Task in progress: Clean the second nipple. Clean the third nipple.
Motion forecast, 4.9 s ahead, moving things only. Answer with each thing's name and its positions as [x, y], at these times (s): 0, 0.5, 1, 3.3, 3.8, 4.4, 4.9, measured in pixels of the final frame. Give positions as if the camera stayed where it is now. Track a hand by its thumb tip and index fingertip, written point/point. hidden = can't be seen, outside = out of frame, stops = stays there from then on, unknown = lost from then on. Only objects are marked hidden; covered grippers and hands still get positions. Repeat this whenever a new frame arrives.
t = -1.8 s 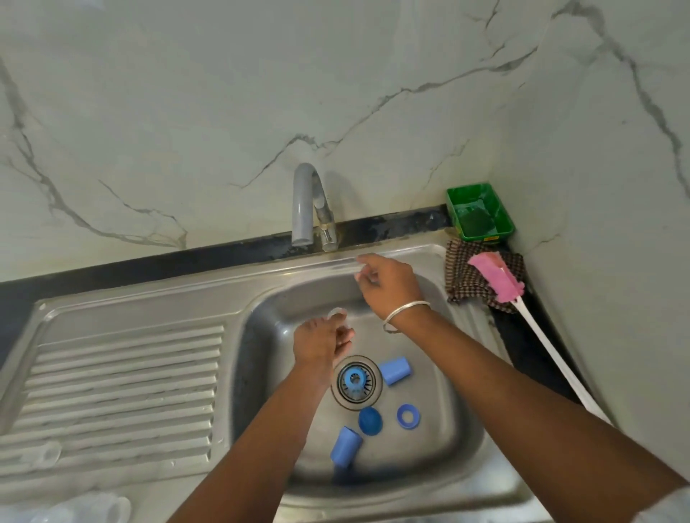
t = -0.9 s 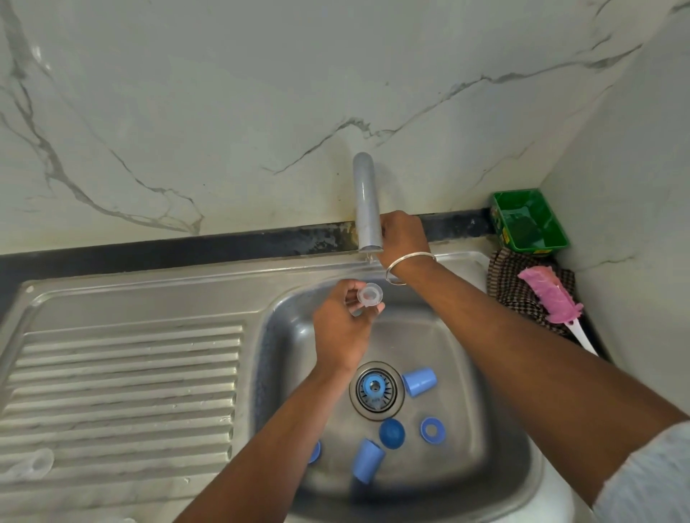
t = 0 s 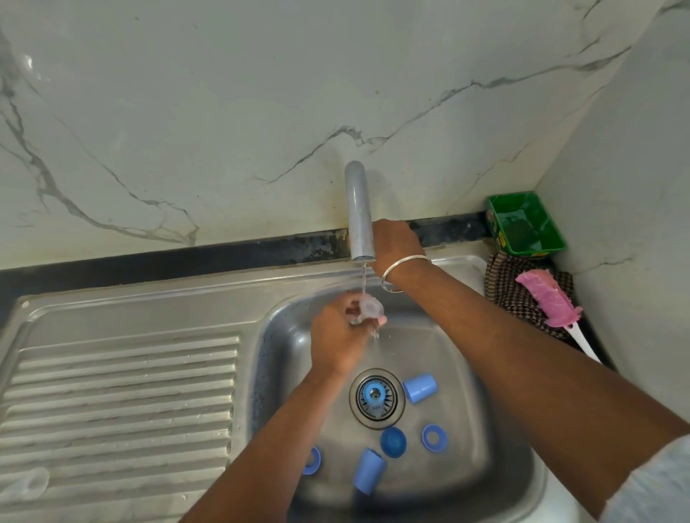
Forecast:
clear bottle nipple: [370, 310] [368, 303] [361, 310] [90, 457] [89, 462] stops
left hand: [386, 314]/[372, 298] [372, 316]/[373, 298] [381, 313]/[383, 324] unknown
right hand: [369, 245]/[369, 240] [364, 246]/[367, 239] [361, 250]/[364, 243] [80, 474]/[89, 458] [85, 479]/[76, 450] [306, 394]/[301, 404] [410, 411]/[402, 408]

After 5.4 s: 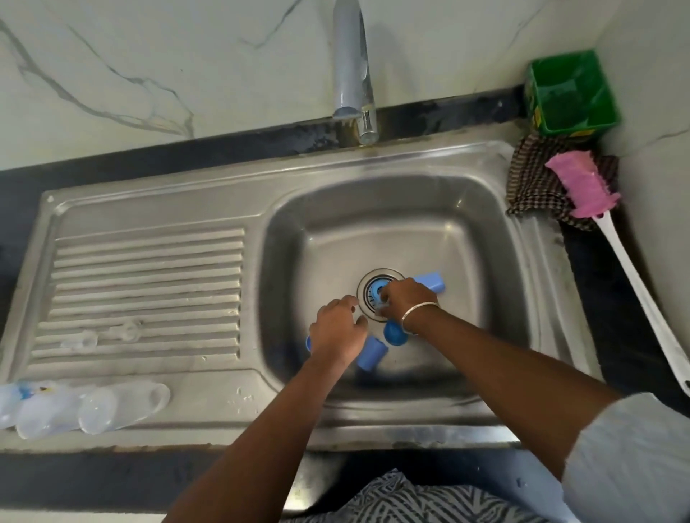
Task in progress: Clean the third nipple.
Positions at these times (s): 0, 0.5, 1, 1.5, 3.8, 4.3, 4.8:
clear bottle nipple: [378, 306] [379, 305] [379, 304] [369, 306] [368, 184] [370, 190] [367, 197]
left hand: [362, 314]/[358, 298] [353, 312]/[362, 313] [376, 299]/[377, 300] [382, 307]/[370, 294] [368, 194]/[367, 176] [368, 181]/[375, 189] [383, 200]/[369, 196]
right hand: [377, 309]/[387, 305] [388, 299]/[384, 301] [395, 308]/[377, 288] [372, 311]/[378, 307] unknown

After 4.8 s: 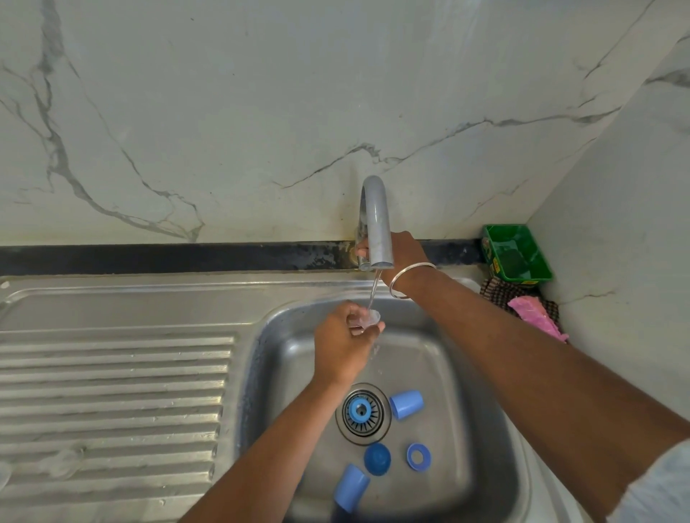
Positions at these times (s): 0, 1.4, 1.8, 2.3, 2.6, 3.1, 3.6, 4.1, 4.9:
clear bottle nipple: [369, 319] [347, 349] [347, 389] [391, 407] [382, 402] [365, 417] [324, 423] [342, 419] [333, 432]
pink sponge brush with white handle: [536, 317] [536, 317] [536, 317] [530, 313] [530, 322] [417, 394] [351, 422] [382, 406] [358, 434]
chrome tap handle: [363, 254] [381, 255] [365, 255] stops
left hand: [383, 323]/[371, 319] [358, 338]/[366, 357] [353, 381]/[352, 384] [389, 397]/[388, 407] [380, 393]/[378, 402] [368, 420]/[366, 417] [335, 431]/[342, 419] [335, 420]/[343, 416] [333, 418]/[341, 423]
right hand: [372, 255]/[373, 255] [375, 255]/[367, 256] [416, 309]/[412, 297] [535, 336]/[553, 321] [540, 358]/[550, 322] [425, 420]/[418, 379] [354, 455]/[336, 420] [384, 430]/[367, 405] [372, 474]/[354, 432]

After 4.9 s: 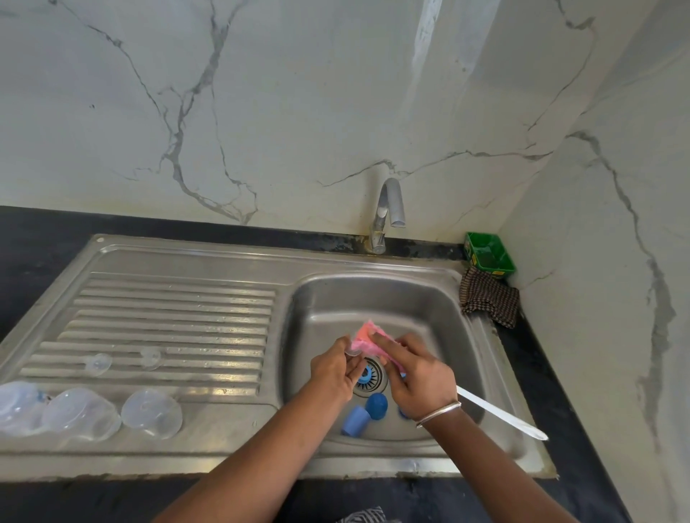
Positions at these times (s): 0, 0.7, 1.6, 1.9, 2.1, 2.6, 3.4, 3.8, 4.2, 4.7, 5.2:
clear bottle nipple: [354, 349] [358, 344] [364, 352] [364, 347] [368, 346] [353, 331] [366, 342] [365, 349] [368, 343] [363, 331] [385, 333]
pink sponge brush with white handle: [373, 344] [391, 331] [388, 343] [377, 339] [387, 341] [386, 339] [383, 344] [380, 345] [381, 344] [378, 325] [418, 318]
left hand: [354, 339]/[359, 344] [355, 339]/[363, 341] [378, 362]/[363, 355] [369, 351]/[370, 352] [367, 352]/[371, 354] [357, 334]/[366, 333] [370, 334]/[380, 342] [360, 343]/[369, 361] [363, 339]/[374, 348] [355, 327]/[366, 341] [375, 337]/[387, 335]
right hand: [384, 362]/[375, 328] [403, 347]/[392, 320] [389, 347]/[384, 326] [379, 345]/[368, 325] [399, 347]/[381, 329] [386, 346]/[380, 336] [376, 344]/[368, 338] [369, 341]/[372, 354] [380, 346]/[376, 343] [369, 322]/[368, 333] [413, 320]/[406, 311]

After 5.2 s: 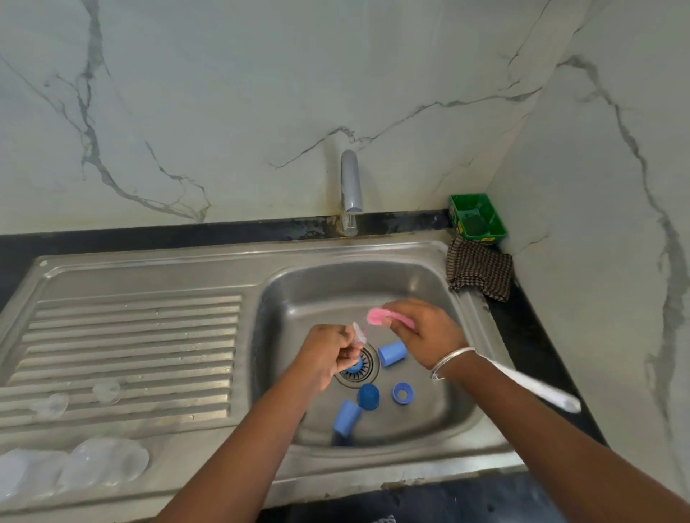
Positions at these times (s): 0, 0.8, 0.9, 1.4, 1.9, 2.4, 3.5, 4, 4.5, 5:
clear bottle nipple: [358, 333] [380, 310] [378, 309] [367, 283] [356, 272] [355, 266] [334, 258] [350, 266] [348, 294] [351, 334]
pink sponge brush with white handle: [389, 318] [476, 259] [476, 256] [486, 267] stops
left hand: [349, 338]/[361, 335] [385, 310]/[376, 294] [381, 304]/[375, 293] [374, 282]/[358, 271] [361, 279]/[353, 265] [363, 273]/[353, 258] [343, 251]/[352, 262] [359, 271]/[352, 258] [356, 285]/[355, 299] [355, 326]/[366, 339]
right hand: [386, 317]/[379, 307] [472, 283]/[481, 252] [468, 282]/[478, 249] [365, 231]/[364, 224] [357, 218]/[358, 226] [354, 214]/[356, 224] [351, 212]/[352, 221] [349, 213]/[350, 225] [351, 213]/[353, 228] [345, 339]/[340, 321]

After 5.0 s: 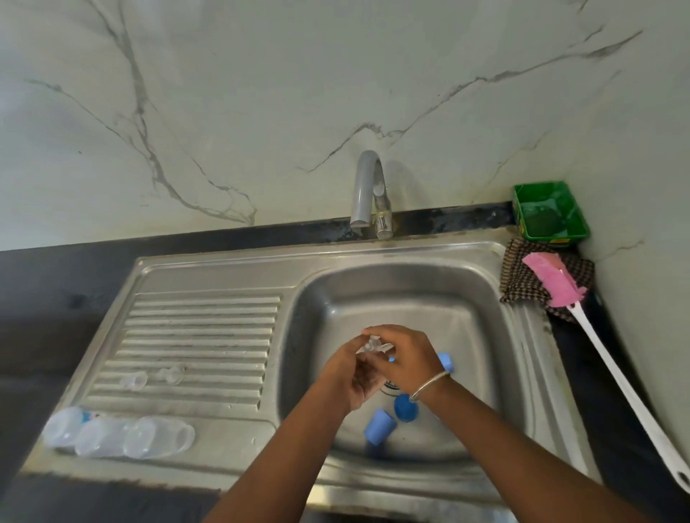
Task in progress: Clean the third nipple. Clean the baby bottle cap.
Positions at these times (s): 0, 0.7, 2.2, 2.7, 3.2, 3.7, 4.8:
clear bottle nipple: [373, 346] [358, 334] [208, 370] stops
blue bottle cap ring: [332, 410] [332, 410] [332, 410] [320, 415] [335, 373] [369, 332] [377, 269]
left hand: [377, 339]/[388, 353] [291, 369]/[289, 348] [284, 399]/[289, 373] [283, 375]/[283, 343] [292, 366]/[295, 347] [377, 328]/[376, 337] [366, 259]/[386, 270]
right hand: [365, 351]/[360, 332] [355, 323]/[361, 332] [339, 389]/[342, 383] [331, 407]/[323, 395] [329, 392]/[336, 366] [366, 346]/[376, 334] [381, 217]/[385, 229]

